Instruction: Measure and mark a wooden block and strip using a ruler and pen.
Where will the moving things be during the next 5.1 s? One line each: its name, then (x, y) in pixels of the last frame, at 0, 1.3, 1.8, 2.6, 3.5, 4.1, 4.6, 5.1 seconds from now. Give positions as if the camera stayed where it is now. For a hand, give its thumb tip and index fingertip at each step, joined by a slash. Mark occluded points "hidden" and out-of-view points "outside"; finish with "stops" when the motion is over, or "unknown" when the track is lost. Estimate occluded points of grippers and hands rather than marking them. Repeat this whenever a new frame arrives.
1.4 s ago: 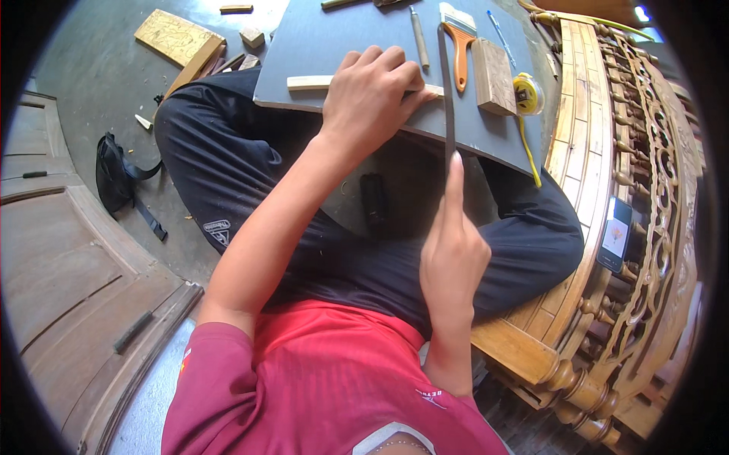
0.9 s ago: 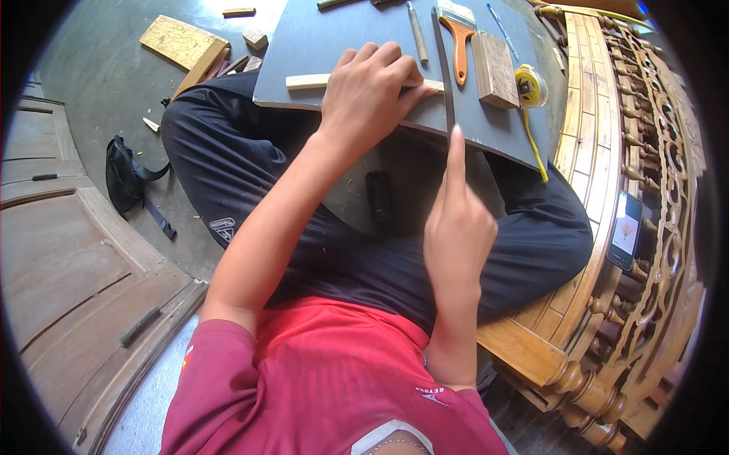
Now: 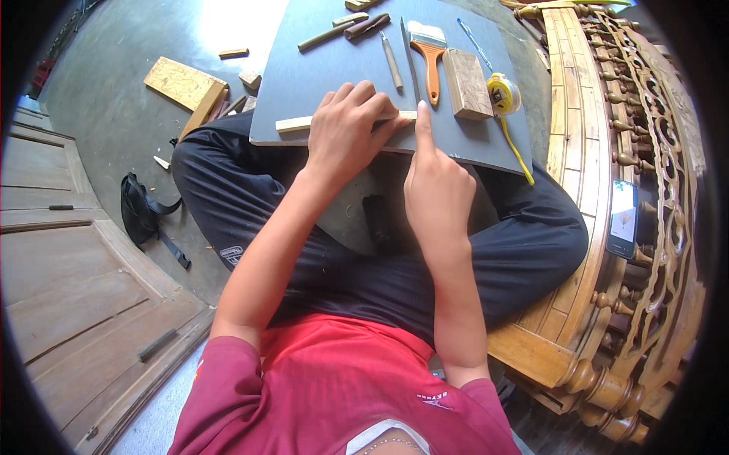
long dark metal file: (412, 71) (417, 117) (421, 130) (473, 79) (459, 74) (447, 69) stops
folded dark brown sandpaper: (367, 26) (367, 26) (367, 26) (367, 26) (407, 64) (436, 96) (428, 118) (425, 120)
right hand: (427, 166)/(432, 109) (430, 224)/(437, 168) (436, 217)/(447, 177) (481, 167)/(494, 128) (387, 30)/(373, 14) (445, 83)/(448, 81) (424, 91)/(434, 96) (425, 92)/(433, 93)

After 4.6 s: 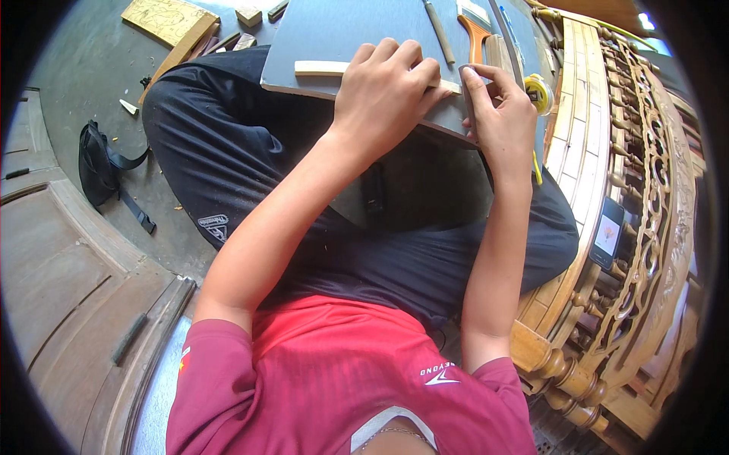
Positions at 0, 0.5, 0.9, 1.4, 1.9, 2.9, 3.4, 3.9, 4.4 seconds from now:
folded dark brown sandpaper: (468, 100) (465, 102) (465, 102) (468, 101) (470, 96) (470, 87) (484, 131) (482, 127) (464, 109)
left hand: (447, 88)/(430, 75) (449, 86)/(432, 76) (450, 87)/(432, 76) (452, 91)/(435, 79) (453, 98)/(435, 86) (451, 99)/(434, 88) (450, 99)/(434, 87) (448, 107)/(443, 87) (450, 107)/(445, 94)
right hand: (472, 73)/(472, 78) (471, 74)/(475, 76) (472, 73)/(475, 74) (476, 72)/(477, 72) (475, 74)/(477, 75) (473, 68)/(476, 69) (490, 103)/(489, 98) (488, 97)/(488, 100) (469, 82)/(474, 88)

